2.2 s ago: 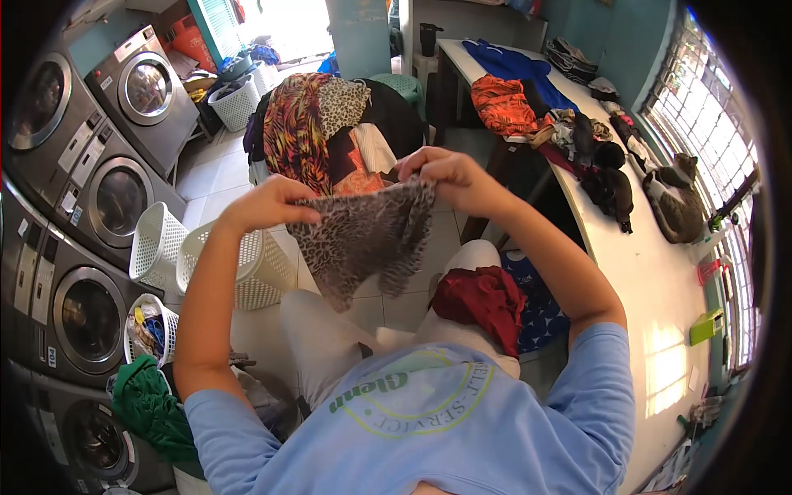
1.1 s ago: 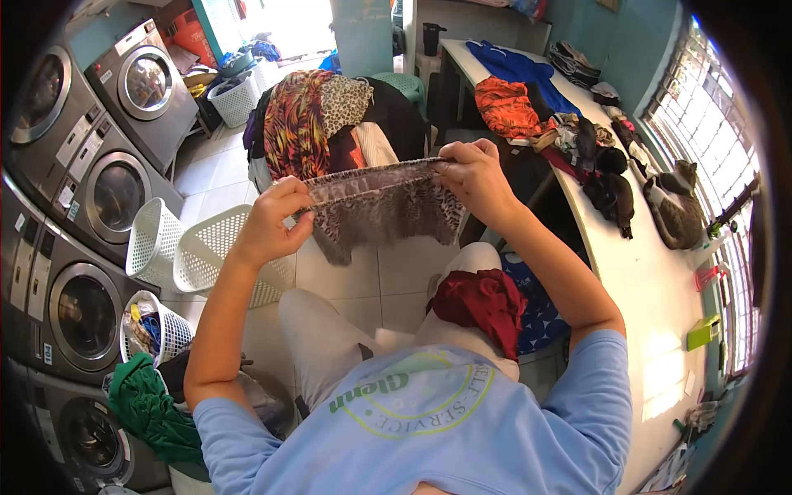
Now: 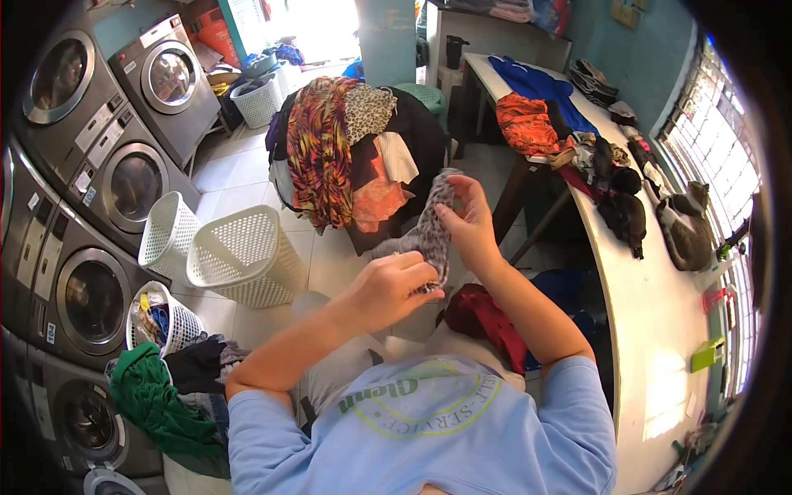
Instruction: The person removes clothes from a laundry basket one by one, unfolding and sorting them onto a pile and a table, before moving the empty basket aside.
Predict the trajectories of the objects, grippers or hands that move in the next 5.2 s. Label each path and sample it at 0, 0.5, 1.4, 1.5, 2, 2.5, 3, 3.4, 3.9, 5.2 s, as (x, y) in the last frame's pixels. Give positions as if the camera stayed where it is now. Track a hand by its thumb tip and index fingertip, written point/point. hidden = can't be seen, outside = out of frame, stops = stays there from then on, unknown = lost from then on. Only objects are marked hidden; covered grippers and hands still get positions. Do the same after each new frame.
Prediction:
leopard print shorts: (427, 235) (397, 281) (307, 273) (305, 278) (296, 273) (296, 276) (288, 281) (329, 321) (315, 312) (543, 121)
left hand: (433, 288)/(425, 273) (394, 257)/(383, 242) (319, 242)/(298, 227) (322, 252)/(301, 235) (286, 238)/(268, 226) (273, 267)/(259, 247) (290, 328)/(274, 305) (360, 375)/(372, 354) (312, 302)/(308, 291) (330, 310)/(315, 287)
right hand: (441, 206)/(445, 182) (424, 258)/(422, 245) (327, 245)/(326, 225) (341, 258)/(348, 236) (360, 289)/(370, 283) (384, 266)/(376, 255) (359, 254)/(348, 251) (371, 293)/(360, 289) (340, 298)/(335, 309) (558, 128)/(548, 127)

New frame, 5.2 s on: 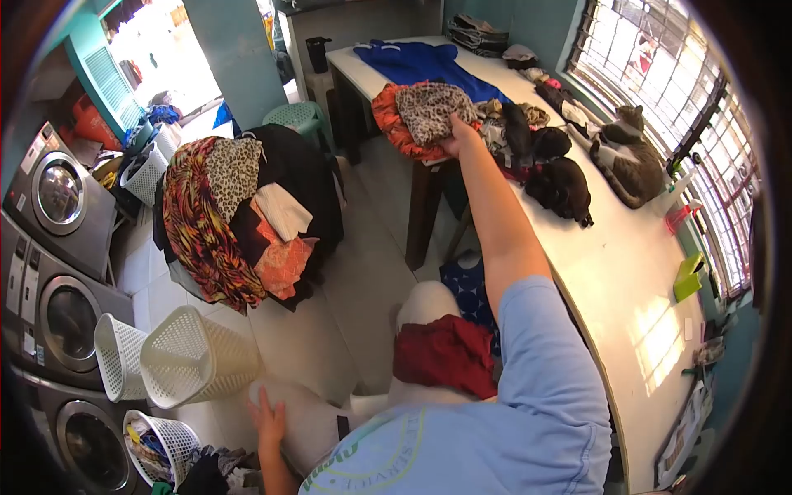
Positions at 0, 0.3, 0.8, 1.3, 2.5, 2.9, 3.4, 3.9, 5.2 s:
dark red garment: (445, 355) (445, 355) (441, 370) (407, 366) (342, 400) (334, 393) (340, 408) (335, 404) (266, 402)
left hand: (284, 404)/(260, 387) (300, 417)/(262, 386) (379, 389)/(374, 368) (324, 401)/(320, 378) (328, 427)/(309, 385) (342, 413)/(306, 393) (302, 408)/(307, 397) (406, 449)/(416, 446) (203, 419)/(204, 401)
right hand: (452, 109)/(439, 111) (434, 165)/(432, 160) (438, 346)/(428, 340) (527, 236)/(499, 219) (359, 370)/(320, 368) (360, 356)/(318, 364) (349, 364)/(342, 374) (328, 386)/(322, 383) (328, 385)/(323, 381)

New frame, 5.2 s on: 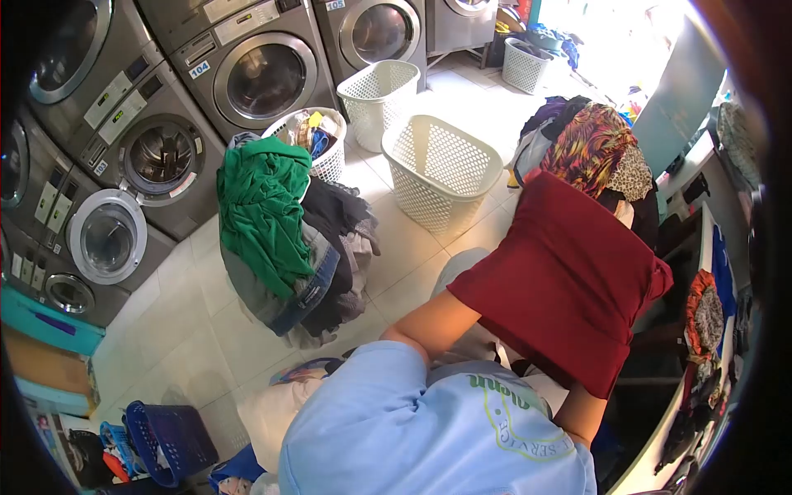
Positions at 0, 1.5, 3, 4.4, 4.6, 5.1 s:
dark red garment: (567, 282) (536, 303) (526, 304) (595, 158) stops
left hand: (563, 230)/(567, 226) (540, 223)/(557, 227) (573, 290)/(581, 276) (507, 303)/(507, 290) stops
right hand: (573, 328)/(570, 322) (593, 334)/(580, 328) (612, 343)/(610, 327) (598, 369)/(609, 364) (587, 380)/(602, 374) (545, 447)/(539, 448)

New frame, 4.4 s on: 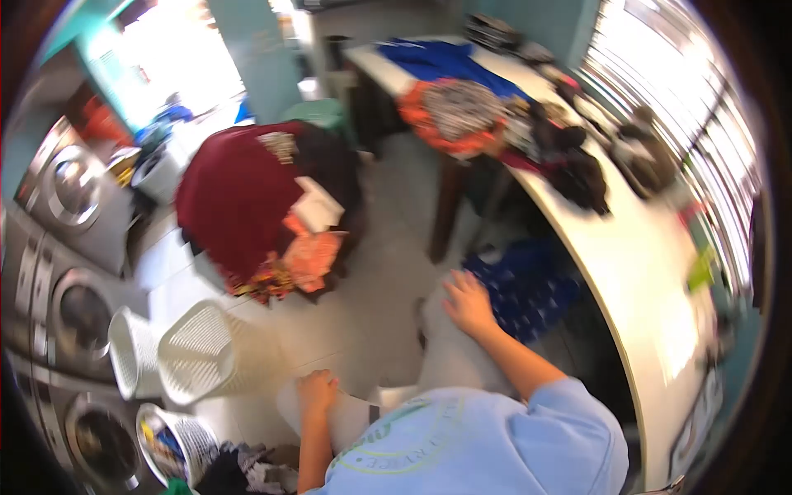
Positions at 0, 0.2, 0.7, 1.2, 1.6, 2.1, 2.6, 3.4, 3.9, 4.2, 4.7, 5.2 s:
large cream laundry basket: (213, 353) (213, 353) (213, 353) (213, 353) (213, 353) (213, 353) (213, 353) (213, 353) (213, 353) (213, 353) (219, 370) (218, 378)
left hand: (337, 382)/(326, 373) (338, 379)/(329, 371) (337, 377)/(329, 369) (302, 387)/(280, 381) (355, 411)/(302, 400) (334, 419)/(297, 408) outside/(293, 487) outside/(296, 486) (291, 415)/(287, 421) (229, 361)/(244, 366) (222, 419)/(227, 421) (238, 415)/(243, 411)
right hand: (444, 303)/(446, 283) (449, 324)/(452, 299) (512, 359)/(513, 355) (567, 285)/(588, 279) (519, 263)/(518, 247) (554, 208)/(560, 185) (550, 202)/(551, 179) (565, 203)/(562, 181) (576, 215)/(571, 186) (577, 214)/(571, 186) (576, 212)/(569, 185) (576, 214)/(573, 191)

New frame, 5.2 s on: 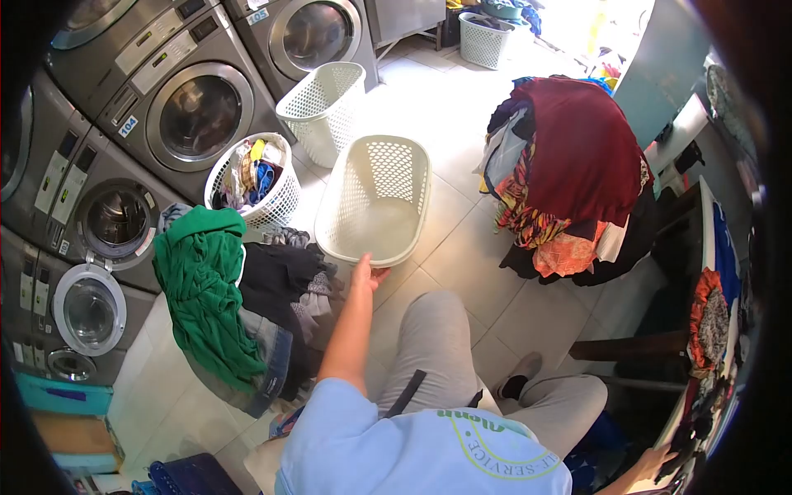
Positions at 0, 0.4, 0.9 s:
large cream laundry basket: (375, 202) (376, 208) (392, 220)
left hand: (370, 252)/(375, 253) (377, 265)/(381, 262) (384, 280)/(390, 281)

